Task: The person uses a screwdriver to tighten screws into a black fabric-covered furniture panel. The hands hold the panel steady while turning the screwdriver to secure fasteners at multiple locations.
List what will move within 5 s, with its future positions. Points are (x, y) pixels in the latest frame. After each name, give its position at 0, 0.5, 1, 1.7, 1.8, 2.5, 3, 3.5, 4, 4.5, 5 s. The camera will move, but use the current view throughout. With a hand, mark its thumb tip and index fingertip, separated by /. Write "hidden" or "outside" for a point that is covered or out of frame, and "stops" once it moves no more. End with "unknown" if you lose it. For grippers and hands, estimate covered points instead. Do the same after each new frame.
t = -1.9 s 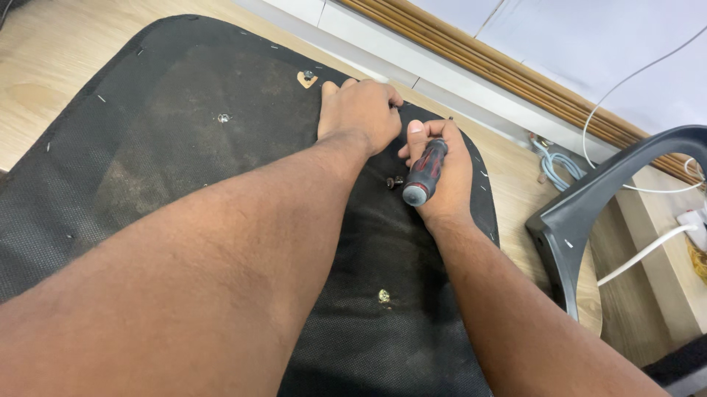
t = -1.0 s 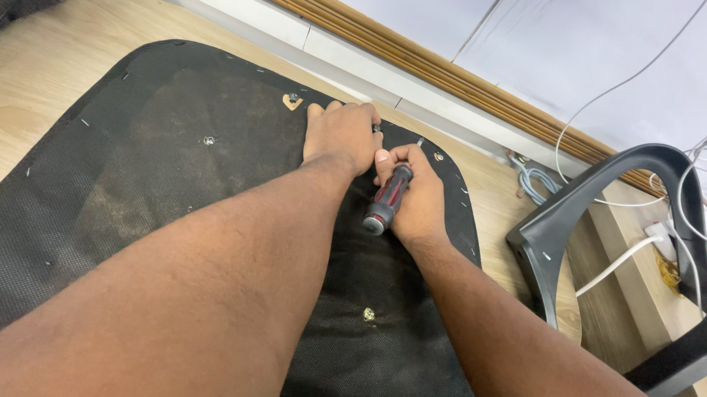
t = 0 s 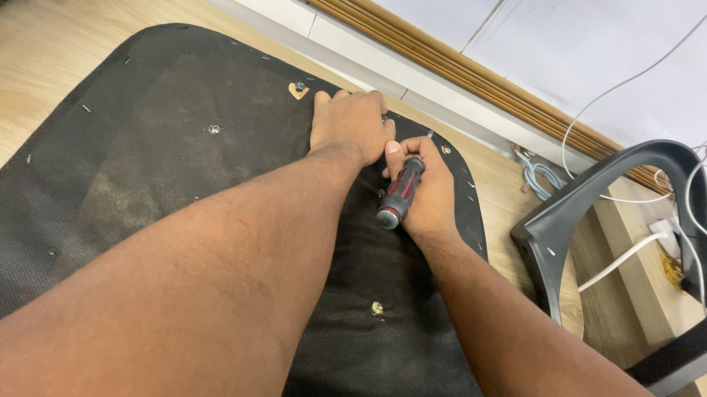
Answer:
red and black screwdriver: (410, 174) (412, 175) (411, 174) (414, 173) (414, 175) (406, 177) (396, 178) (399, 178) (400, 180) (407, 177) (452, 139)
right hand: (386, 144)/(393, 157) (389, 144)/(395, 157) (391, 143)/(395, 158) (390, 142)/(396, 155) (392, 143)/(398, 159) (385, 147)/(391, 160) (374, 151)/(381, 165) (376, 150)/(384, 163) (377, 150)/(385, 165) (388, 146)/(393, 160) (422, 123)/(404, 142)

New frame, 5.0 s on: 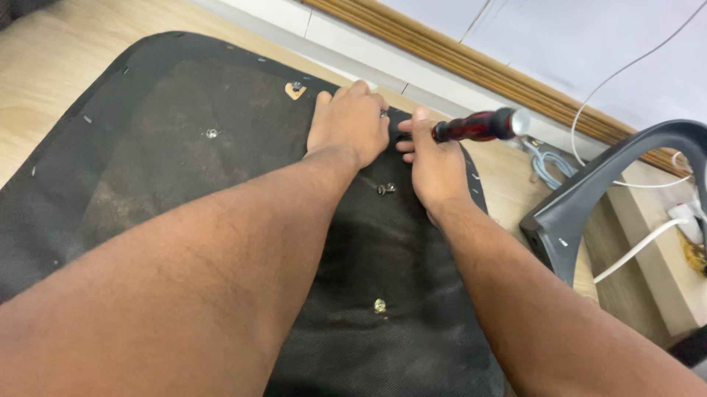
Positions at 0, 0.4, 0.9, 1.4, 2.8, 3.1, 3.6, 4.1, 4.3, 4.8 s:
red and black screwdriver: (453, 130) (455, 68) (445, 60) (431, 43) (435, 43) (440, 49) (481, 107) (420, 110) (406, 112) (401, 119)
left hand: (386, 123)/(383, 110) (386, 119)/(382, 111) (386, 117)/(381, 115) (387, 116)/(380, 114) (391, 121)/(378, 109) (390, 120)/(380, 110) (392, 122)/(374, 110) (387, 108)/(369, 112) (387, 112)/(386, 109) (387, 114)/(383, 110)
right hand: (422, 115)/(405, 135) (408, 103)/(411, 102) (403, 91)/(405, 84) (396, 85)/(395, 70) (404, 72)/(400, 69) (405, 83)/(404, 84) (446, 115)/(439, 121) (421, 153)/(415, 150) (413, 149)/(415, 137) (411, 145)/(411, 135)

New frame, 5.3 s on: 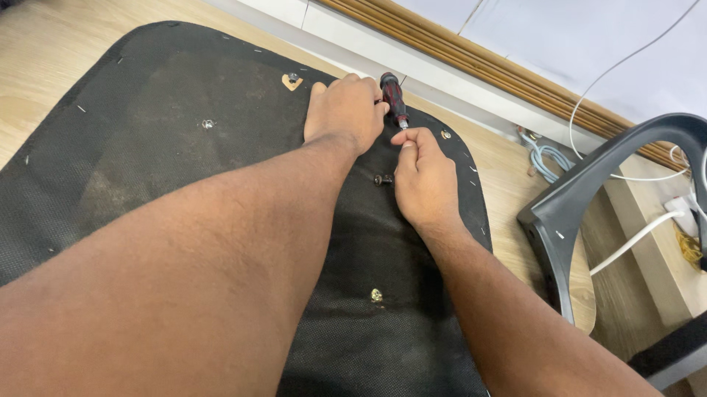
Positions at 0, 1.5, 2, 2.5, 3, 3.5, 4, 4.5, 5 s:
red and black screwdriver: (400, 114) (415, 111) (418, 112) (403, 119) (397, 122) (400, 121) (434, 98) (410, 119) (404, 119)
right hand: (409, 141)/(398, 141) (420, 145)/(410, 146) (428, 145)/(415, 146) (414, 157)/(400, 158) (407, 157)/(393, 160) (411, 154)/(398, 157) (436, 144)/(423, 146) (423, 156)/(407, 161) (413, 156)/(399, 163)

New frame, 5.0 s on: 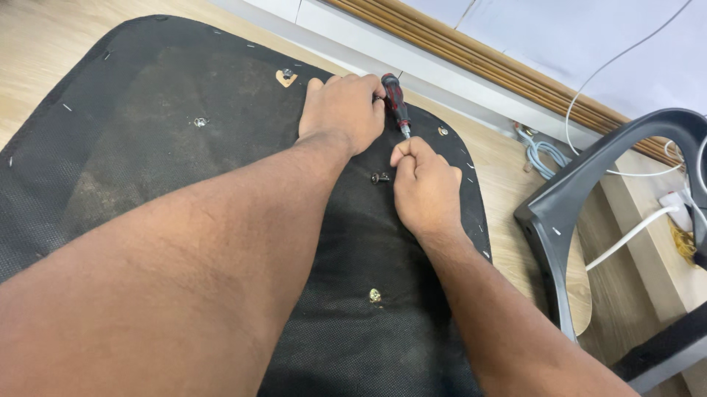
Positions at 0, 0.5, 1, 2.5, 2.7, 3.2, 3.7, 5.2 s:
left hand: (382, 103)/(377, 96) (379, 103)/(373, 100) (378, 103)/(371, 96) (379, 105)/(365, 100) (378, 105)/(361, 99) (384, 106)/(369, 105) stops

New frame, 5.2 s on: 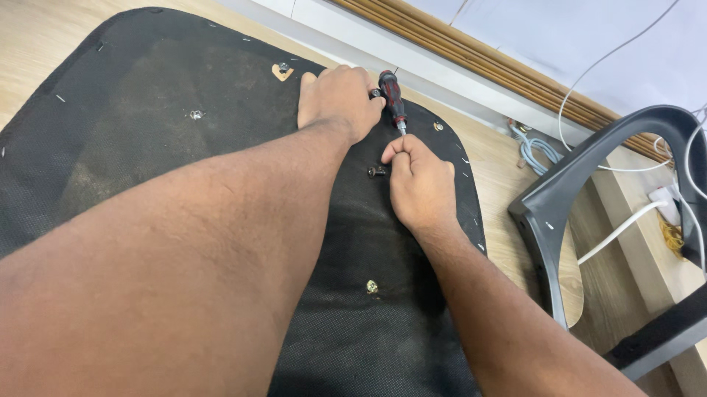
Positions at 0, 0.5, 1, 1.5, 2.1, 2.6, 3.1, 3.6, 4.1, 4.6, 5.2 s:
red and black screwdriver: (398, 115) (399, 112) (401, 110) (399, 111) (397, 108) (396, 108) (400, 106) (412, 123) (417, 135) (412, 138) (412, 138)
dark metal screw: (374, 94) (375, 89) (376, 87) (376, 91) (376, 92) (376, 91) (370, 75) (368, 154) (367, 169) hidden hidden
left hand: (379, 101)/(368, 95) (379, 96)/(361, 93) (379, 101)/(361, 98) (378, 100)/(367, 104) (376, 102)/(367, 104) (375, 102)/(367, 104) (376, 79)/(364, 81) (375, 167)/(375, 156) (386, 194)/(379, 158) (376, 171)/(375, 154) (400, 147)/(382, 155)
right hand: (404, 152)/(387, 158) (406, 151)/(390, 155) (405, 151)/(390, 153) (404, 151)/(387, 155) (404, 153)/(388, 157) (405, 151)/(388, 156) (410, 150)/(394, 154) (420, 159)/(403, 160) (414, 171)/(409, 162) (382, 187)/(389, 163) (381, 180)/(397, 162)

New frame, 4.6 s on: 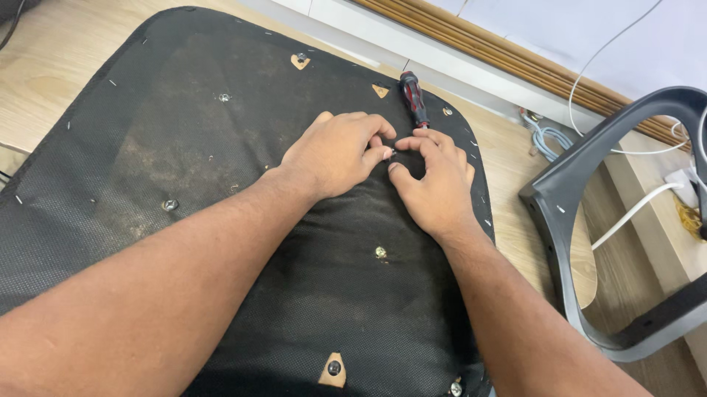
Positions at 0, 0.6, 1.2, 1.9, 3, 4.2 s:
dark metal screw: (392, 153) (394, 146) (396, 139) hidden (394, 148) hidden
left hand: (386, 151)/(386, 137) (409, 129)/(392, 139) (407, 147)/(394, 137) (399, 148)/(388, 148) (388, 144)/(382, 143) (392, 144)/(381, 139)
right hand: (392, 169)/(399, 147) (392, 162)/(407, 147) (414, 153)/(435, 133) (404, 156)/(410, 137) (386, 163)/(393, 149) (396, 135)/(402, 124)

